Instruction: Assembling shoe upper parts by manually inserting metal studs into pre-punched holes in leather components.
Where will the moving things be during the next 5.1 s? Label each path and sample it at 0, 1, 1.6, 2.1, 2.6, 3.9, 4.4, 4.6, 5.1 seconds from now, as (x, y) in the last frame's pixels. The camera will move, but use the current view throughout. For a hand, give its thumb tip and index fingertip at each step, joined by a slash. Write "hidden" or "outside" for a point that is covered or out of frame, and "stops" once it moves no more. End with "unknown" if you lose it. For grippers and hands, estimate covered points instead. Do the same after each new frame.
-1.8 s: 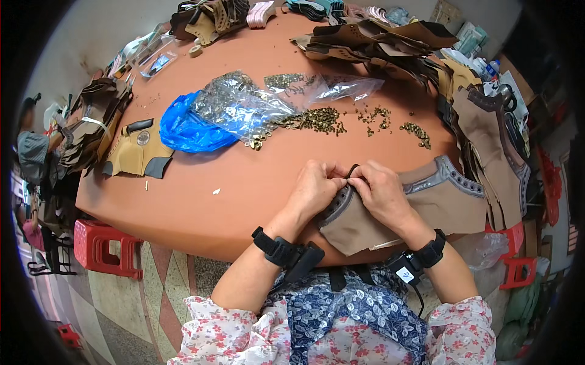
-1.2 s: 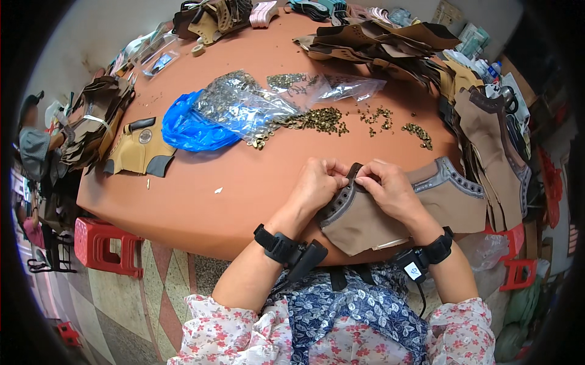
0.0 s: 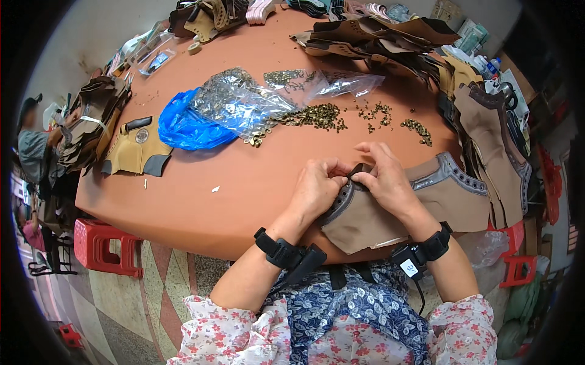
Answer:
tan leather shoe upper with brown lining: (404, 208) (403, 205) (405, 203) (391, 206) (389, 207) (376, 165) (378, 178) (364, 199) (383, 203)
left hand: (344, 178)/(349, 173) (345, 177)/(342, 174) (341, 173)/(341, 174) (340, 173)/(341, 174) (344, 168)/(343, 165) (267, 226)/(292, 209) (324, 270)/(347, 256) (286, 205)/(303, 183) (326, 224)/(323, 215)
right hand: (357, 170)/(360, 161) (359, 172)/(353, 167) (355, 172)/(351, 166) (442, 185)/(452, 168) (438, 190)/(445, 184) (400, 167)/(398, 153) (401, 169)/(395, 159) (416, 188)/(409, 177) (435, 218)/(432, 206)

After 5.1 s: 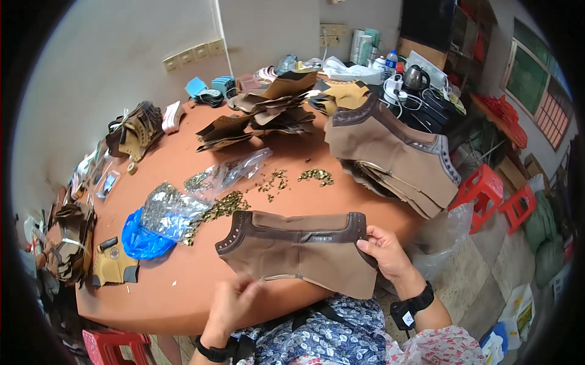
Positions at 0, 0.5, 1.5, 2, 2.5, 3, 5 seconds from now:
tan leather shoe upper with brown lining: (300, 253) (367, 216) (376, 206) (360, 194) (354, 193) (251, 214) (129, 263)
stack of brown-lined shoe uppers: (391, 157) (391, 157) (370, 167) (387, 178) (389, 175) (305, 180) (157, 221)
left hand: (259, 286)/(257, 279) (345, 253)/(333, 221) (369, 195)/(347, 188) (366, 186)/(344, 176) (370, 196)/(342, 169) (262, 221)/(238, 193) (118, 261)/(112, 250)
right hand: (356, 244)/(350, 234) (405, 236)/(401, 214) (423, 156)/(416, 158) (428, 179)/(417, 168) (439, 209)/(432, 199) (369, 216)/(355, 210) (219, 240)/(233, 209)

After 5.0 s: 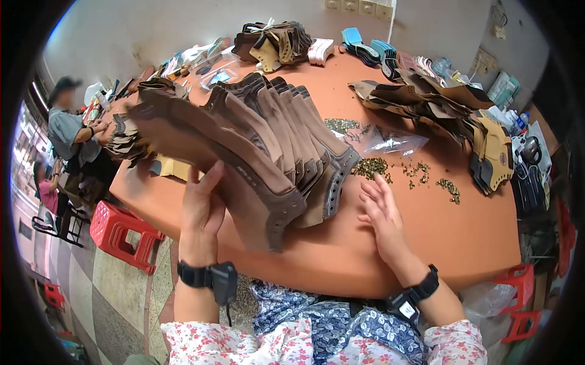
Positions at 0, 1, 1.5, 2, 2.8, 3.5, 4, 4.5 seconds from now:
tan leather shoe upper with brown lining: (219, 169) (384, 241) (456, 250) (405, 262) (389, 248) stops
left hand: (218, 165)/(209, 147) (321, 260)/(315, 231) (419, 313)/(433, 234) (383, 271)/(392, 256) (410, 269)/(426, 229) (417, 284)/(427, 242) (421, 278)/(433, 235) (421, 276)/(433, 234)
right hand: (364, 202)/(375, 175) (445, 248)/(437, 243) (471, 297)/(476, 282) (467, 231)/(465, 222) (439, 236)/(444, 228) (448, 209)/(447, 200) (457, 215)/(457, 212) (452, 214)/(453, 211)

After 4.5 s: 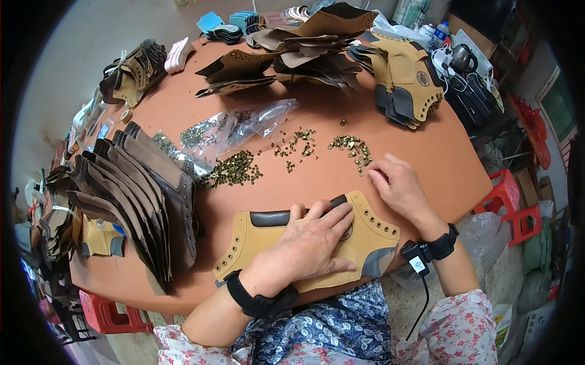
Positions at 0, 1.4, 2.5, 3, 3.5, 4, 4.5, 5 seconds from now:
brass lace hook stud: (367, 171) (353, 195) stops
brass lace hook stud: hidden hidden hidden hidden (360, 172) (358, 170) (366, 175) (357, 204)
left hand: (350, 268)/(349, 212) (348, 264)/(349, 209) (347, 259)/(349, 210) stops
right hand: (370, 174)/(371, 170) (362, 197)/(360, 195) (368, 195)/(366, 192) (372, 179)/(372, 174) (370, 175)/(370, 170) (369, 174)/(369, 174) (371, 178)/(371, 173) (367, 209)/(364, 202)

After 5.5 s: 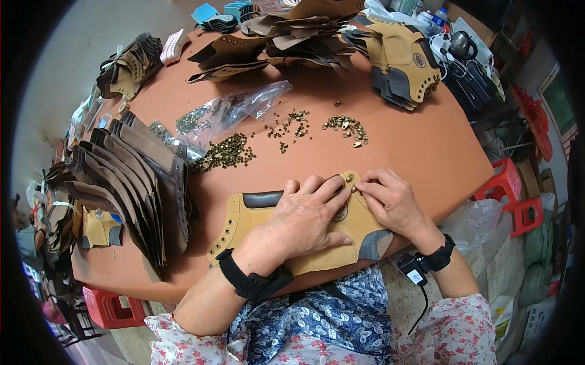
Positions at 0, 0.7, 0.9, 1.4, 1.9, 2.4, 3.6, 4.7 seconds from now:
tan leather shoe upper with brown lining: (302, 225) (274, 233) (268, 235) (274, 237) stops
brass lace hook stud: (354, 189) (324, 195) stops
small bunch of brass rivets: (289, 126) (289, 126) (289, 126) (289, 126) (278, 127) (294, 113) (298, 116) (298, 116)
bunch of dark brass rivets: (231, 151) (231, 151) (231, 151) (231, 151) (231, 151) (231, 151) (241, 154) (316, 157)
left hand: (348, 242)/(345, 190) (308, 244)/(311, 197) (305, 241)/(313, 196) (320, 243)/(318, 199) (321, 244)/(321, 202) (323, 242)/(323, 202) (325, 243)/(326, 203) (315, 240)/(316, 195)
right hand: (367, 194)/(360, 186) (336, 205)/(332, 192) (334, 207)/(329, 193) (334, 182)/(328, 169) (280, 140)/(275, 132) (295, 118)/(295, 113) (255, 161)/(249, 154) (342, 194)/(342, 189)

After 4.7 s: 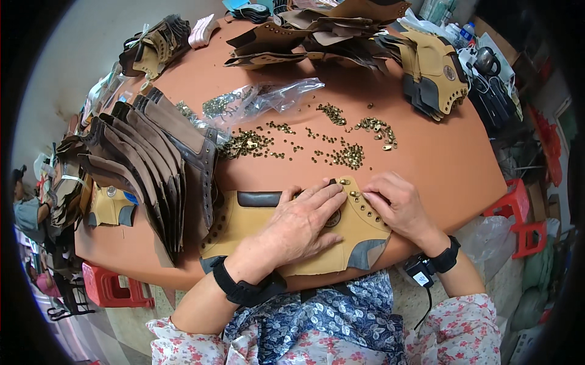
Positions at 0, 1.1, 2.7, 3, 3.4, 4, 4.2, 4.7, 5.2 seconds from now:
single small brass rivet: hidden hidden (370, 169) (348, 179) stops
right hand: (368, 195)/(368, 190) (375, 186)/(373, 180) (372, 171)/(376, 168) (357, 179)/(357, 176) (354, 182)/(353, 178) stops

